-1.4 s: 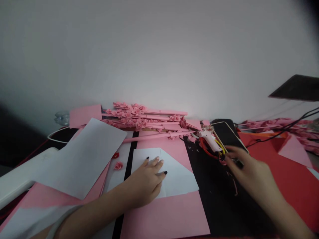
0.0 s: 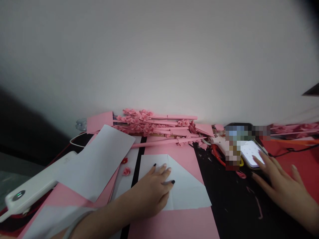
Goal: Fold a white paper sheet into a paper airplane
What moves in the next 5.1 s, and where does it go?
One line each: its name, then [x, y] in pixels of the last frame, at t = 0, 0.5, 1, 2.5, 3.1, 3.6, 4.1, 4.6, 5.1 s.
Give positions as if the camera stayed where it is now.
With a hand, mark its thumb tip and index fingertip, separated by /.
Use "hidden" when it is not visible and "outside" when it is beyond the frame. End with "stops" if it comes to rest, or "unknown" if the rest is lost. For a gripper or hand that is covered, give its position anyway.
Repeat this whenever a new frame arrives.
right hand: [255, 172]/[256, 153] [248, 161]/[250, 145] [264, 163]/[269, 147] [200, 171]/[191, 153] [181, 179]/[165, 164] [181, 179]/[165, 164] [253, 168]/[247, 160] [251, 166]/[253, 152] [253, 165]/[256, 150]

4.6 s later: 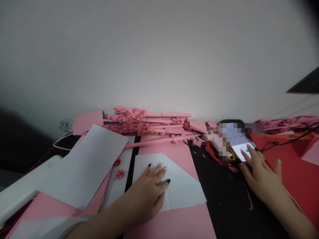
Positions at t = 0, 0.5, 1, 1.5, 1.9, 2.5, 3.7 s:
right hand: [243, 161]/[244, 147] [244, 160]/[247, 145] [242, 161]/[247, 145] [244, 158]/[248, 143] [240, 154]/[246, 141] [242, 150]/[256, 134] [233, 139]/[243, 124]

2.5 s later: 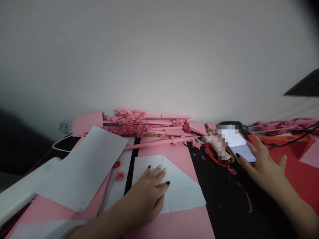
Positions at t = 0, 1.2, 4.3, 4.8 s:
right hand: [241, 152]/[255, 136] [232, 141]/[242, 126] unknown

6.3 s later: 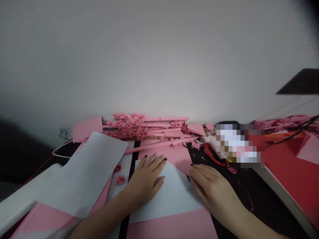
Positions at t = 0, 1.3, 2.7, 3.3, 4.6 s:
left hand: [163, 178]/[168, 161] [145, 160]/[147, 147] [152, 184]/[172, 176] [162, 187]/[171, 179] [160, 185]/[170, 179]
right hand: [192, 178]/[188, 180] [183, 166]/[176, 158] [180, 173]/[168, 161] [180, 174]/[169, 161] [175, 177]/[167, 159]

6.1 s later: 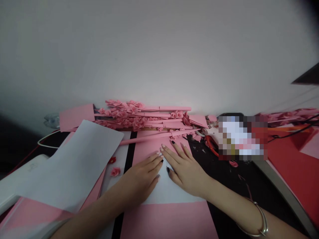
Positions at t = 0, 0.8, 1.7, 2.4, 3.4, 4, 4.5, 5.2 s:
white paper sheet with folded corners: [165, 182] [165, 182] [164, 183] [165, 183] [168, 172] [166, 176] [165, 178] [161, 181]
left hand: [158, 176]/[165, 164] [158, 177]/[164, 160] [148, 186]/[146, 178] [157, 167]/[158, 148] [154, 155]/[153, 146] [153, 173]/[164, 161] [155, 170]/[159, 155] [154, 169]/[157, 154]
right hand: [173, 169]/[161, 151] [172, 168]/[161, 149] [173, 168]/[162, 147] [173, 166]/[175, 147] [191, 152]/[185, 146] [185, 155]/[179, 152] [190, 158]/[180, 149] [190, 172]/[176, 162]

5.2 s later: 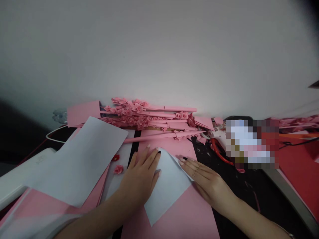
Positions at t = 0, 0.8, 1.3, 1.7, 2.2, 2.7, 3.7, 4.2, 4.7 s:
left hand: [157, 170]/[161, 154] [159, 168]/[160, 154] [160, 169]/[160, 153] [159, 168]/[160, 153] [159, 168]/[161, 154] [158, 168]/[166, 153] [158, 169]/[169, 157] stops
right hand: [194, 176]/[181, 164] [192, 179]/[177, 170] [192, 178]/[177, 169] [188, 183]/[174, 174] [191, 179]/[176, 172] [189, 181]/[175, 173] [188, 194]/[174, 175] [174, 177]/[167, 160] [177, 173]/[166, 152]

